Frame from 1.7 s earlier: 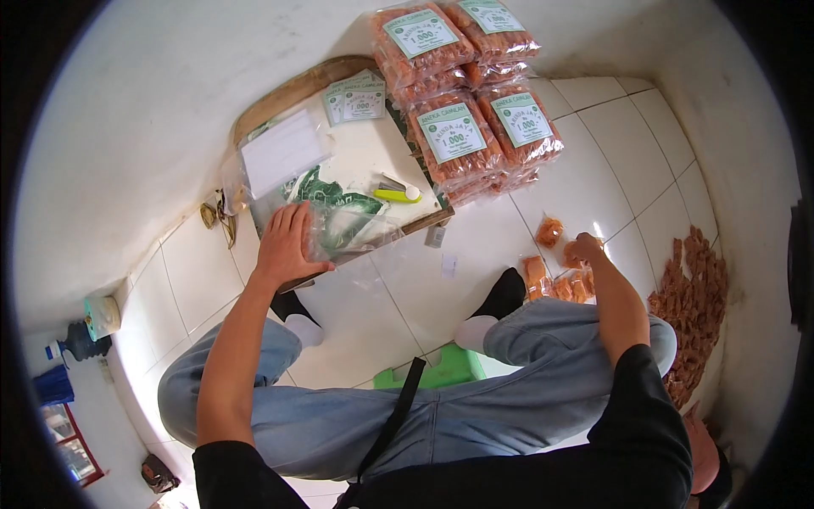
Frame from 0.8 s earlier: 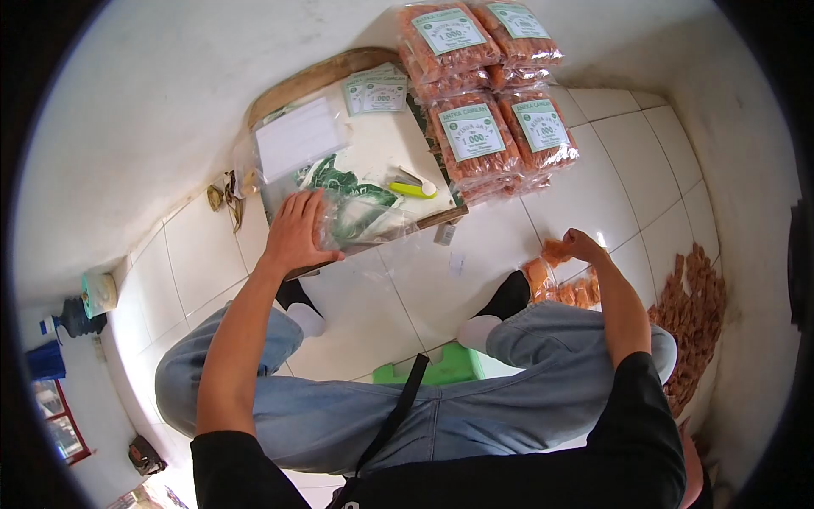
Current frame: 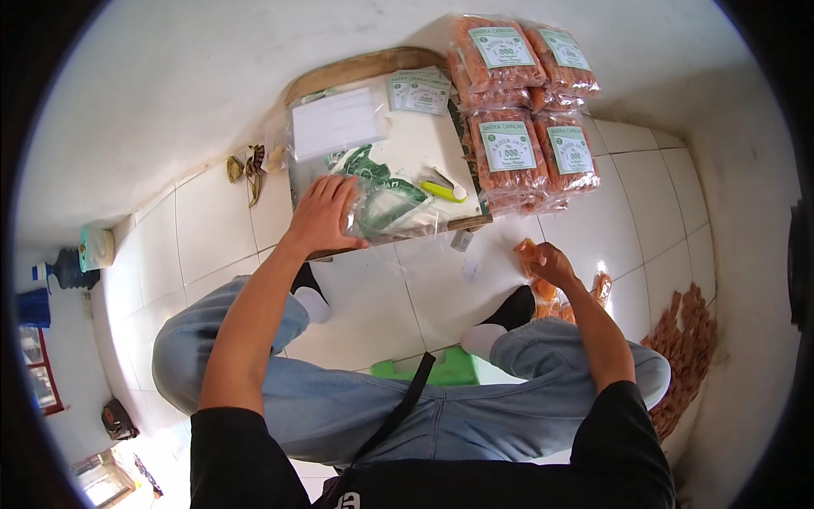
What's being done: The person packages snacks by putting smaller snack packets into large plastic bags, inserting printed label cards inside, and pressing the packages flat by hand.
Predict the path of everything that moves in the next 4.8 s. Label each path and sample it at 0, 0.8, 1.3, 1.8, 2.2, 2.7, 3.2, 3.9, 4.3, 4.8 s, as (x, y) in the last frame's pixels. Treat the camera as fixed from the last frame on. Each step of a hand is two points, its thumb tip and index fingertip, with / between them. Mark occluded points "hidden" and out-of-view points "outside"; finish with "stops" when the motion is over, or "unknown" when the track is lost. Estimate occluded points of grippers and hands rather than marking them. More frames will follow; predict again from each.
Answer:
large clear plastic bag: (385, 214) (385, 214) (384, 214) (384, 214) (381, 215) (376, 219) (373, 219) stops
bunch of small orange snack packets: (528, 255) (523, 269) (527, 276) (522, 265) (514, 255) (450, 263) (414, 238) (350, 208) stops
left hand: (366, 245)/(350, 176) (367, 246)/(351, 177) (365, 246)/(350, 177) (364, 244)/(351, 178) (363, 246)/(349, 178) (356, 250)/(347, 175) (353, 255)/(344, 175) (342, 186)/(343, 187) (352, 207)/(353, 192) (356, 207)/(361, 179)
right hand: (532, 262)/(534, 252) (525, 282)/(524, 257) (528, 281)/(530, 266) (519, 270)/(523, 256) (515, 263)/(519, 248) (448, 273)/(448, 247) (416, 244)/(416, 242) (382, 206)/(386, 191) (382, 204)/(379, 191) (379, 211)/(379, 193)

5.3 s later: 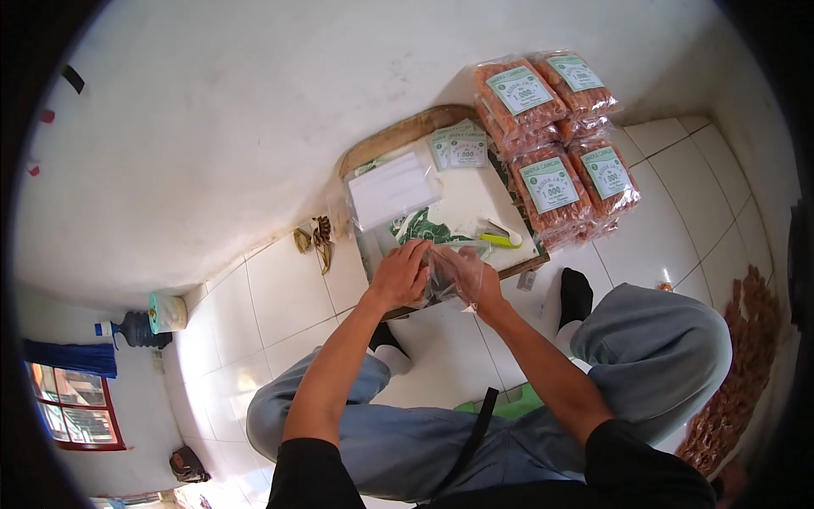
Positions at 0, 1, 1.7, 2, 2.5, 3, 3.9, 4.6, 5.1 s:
bunch of small orange snack packets: (429, 270) (429, 265) (432, 265) (432, 266) (418, 271) (406, 275) (414, 272) (416, 267) (418, 265)
left hand: (425, 268)/(426, 240) (425, 264)/(409, 231) (436, 269)/(426, 237) (439, 272)/(433, 235) (427, 305)/(413, 230) (409, 309)/(390, 235) (400, 299)/(402, 248) (403, 293)/(408, 244) (410, 290)/(410, 239)
right hand: (450, 271)/(445, 249) (452, 262)/(453, 248) (445, 263)/(442, 253) (437, 262)/(433, 251) (441, 250)/(435, 254) (440, 261)/(439, 259) (432, 275)/(431, 271) (428, 281)/(424, 276) (434, 290)/(427, 283)

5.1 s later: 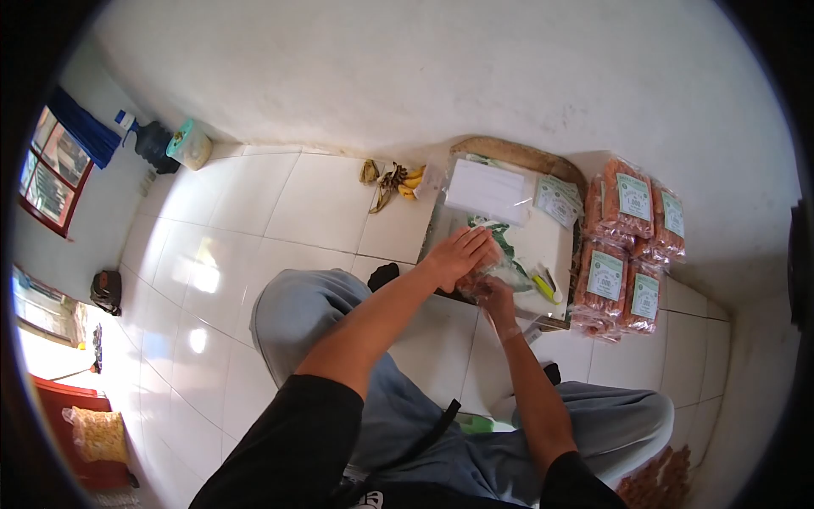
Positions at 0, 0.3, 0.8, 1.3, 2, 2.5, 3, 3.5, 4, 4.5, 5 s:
bunch of small orange snack packets: (477, 263) (479, 261) (481, 259) (482, 257) (479, 257) (480, 258) (478, 258) (482, 255) (480, 255) (476, 252) (476, 247)
right hand: (474, 291)/(473, 282) (475, 288)/(475, 283) (477, 285)/(474, 283) (499, 276)/(501, 265) (501, 264)/(501, 254) (504, 263)/(502, 259) (490, 266)/(491, 254) (505, 264)/(505, 259) (500, 256)/(495, 265) (498, 268)/(501, 259) (496, 263)/(500, 255)

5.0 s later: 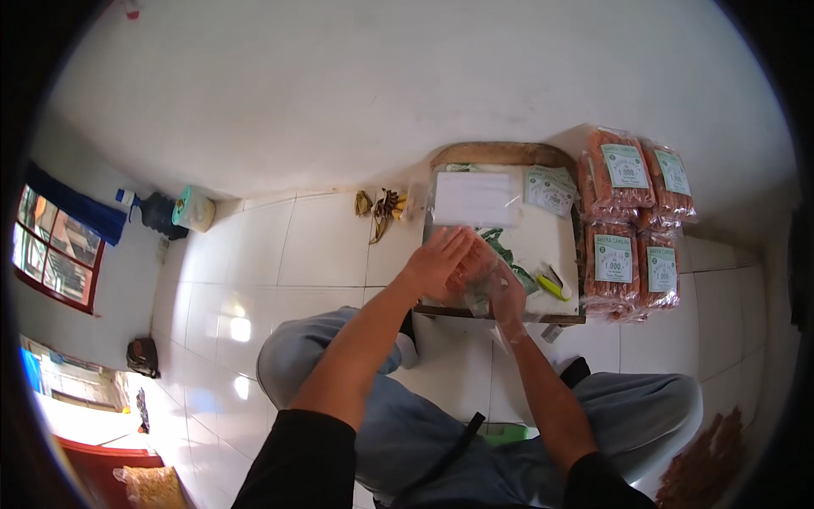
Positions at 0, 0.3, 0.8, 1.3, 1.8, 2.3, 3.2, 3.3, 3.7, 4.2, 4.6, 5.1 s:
large clear plastic bag: (482, 275) (483, 279) (476, 281) (471, 282) (477, 283) (479, 281) (486, 286) (488, 286) (486, 281) (500, 278) stops
left hand: (450, 288)/(468, 233) (442, 274)/(411, 243) (457, 272)/(425, 273) (454, 269)/(423, 270) (449, 275)/(432, 277) (454, 278)/(438, 279) (476, 268)/(458, 242) (488, 273)/(477, 245) (489, 278)/(482, 247) (503, 269)/(486, 237) (507, 290)/(492, 236) (474, 308)/(493, 240)
right hand: (494, 272)/(497, 262) (487, 292)/(482, 285) (470, 300)/(473, 281) (476, 299)/(476, 276) (470, 293)/(469, 285) (459, 285)/(469, 280) (494, 288)/(498, 275) (493, 285)/(498, 270) (484, 281)/(497, 254) (559, 299)/(524, 296) (566, 302)/(563, 297) (567, 270)/(564, 273)

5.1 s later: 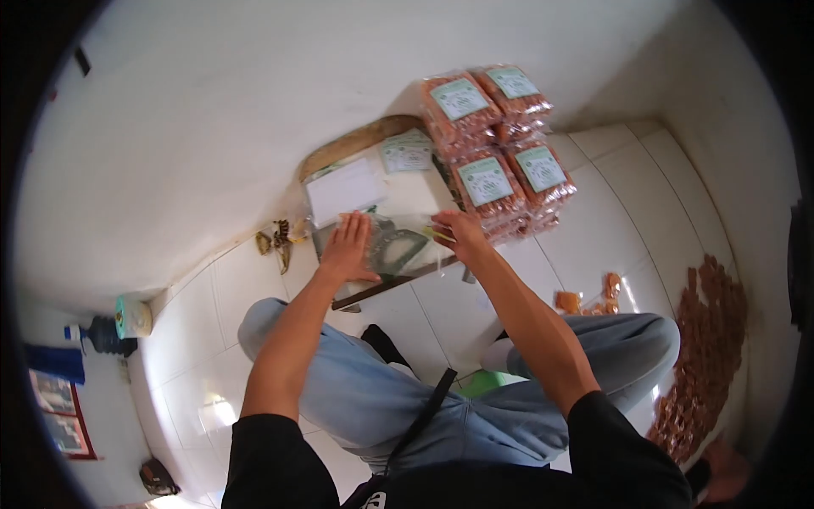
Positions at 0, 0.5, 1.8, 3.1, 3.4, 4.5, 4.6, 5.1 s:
large clear plastic bag: (390, 244) (404, 242) (359, 230) stops
bunch of small orange snack packets: (600, 307) (600, 307) (522, 232) (301, 162) (316, 157) (311, 159) (310, 165) (304, 165)
left hand: (378, 283)/(366, 217) (365, 276)/(371, 216) (410, 246)/(389, 213) (330, 177)/(353, 177) (349, 178)/(368, 182) (347, 180)/(360, 175) (351, 182)/(361, 174) (361, 180)/(354, 167)
right hand: (440, 210)/(440, 214) (574, 312)/(591, 285) (524, 253)/(527, 220) (372, 179)/(382, 152) (373, 190)/(388, 138) (391, 133)/(383, 136) (385, 152)/(379, 156) (373, 186)/(378, 151)

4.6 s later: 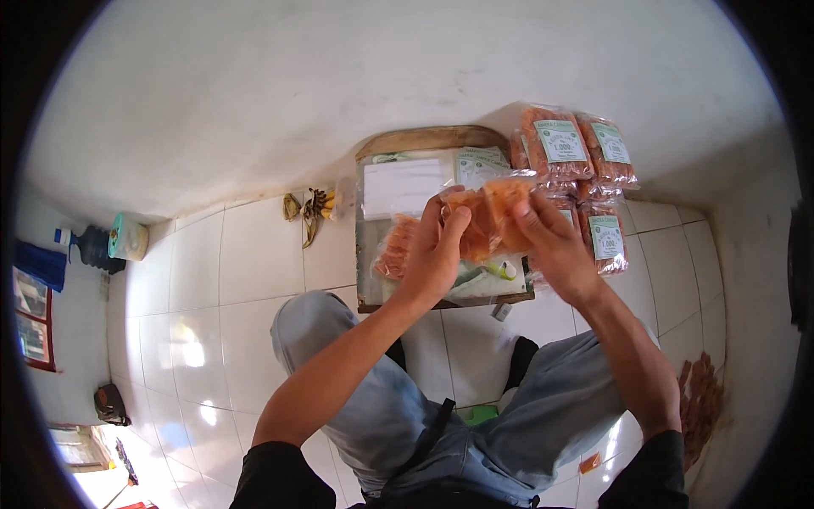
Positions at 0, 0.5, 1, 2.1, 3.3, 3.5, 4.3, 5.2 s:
large clear plastic bag: (452, 258) (452, 258) (452, 258) (471, 272) (443, 279) (439, 276) (433, 275) (428, 270)
bunch of small orange snack packets: (490, 214) (481, 217) (485, 215) (580, 240) (502, 328) (491, 318) (459, 295) (444, 292)
left hand: (461, 209)/(466, 198) (485, 219)/(464, 189) (481, 222)/(461, 181) (528, 224)/(527, 236) (477, 327)/(480, 318) (474, 330)/(476, 321) (441, 302)/(455, 283) (419, 301)/(413, 240)
right hand: (523, 199)/(501, 192) (493, 229)/(498, 184) (495, 238)/(496, 187) (588, 229)/(569, 224) (493, 319)/(488, 313) (489, 303)/(481, 305) (461, 288)/(451, 282) (441, 301)/(438, 282)

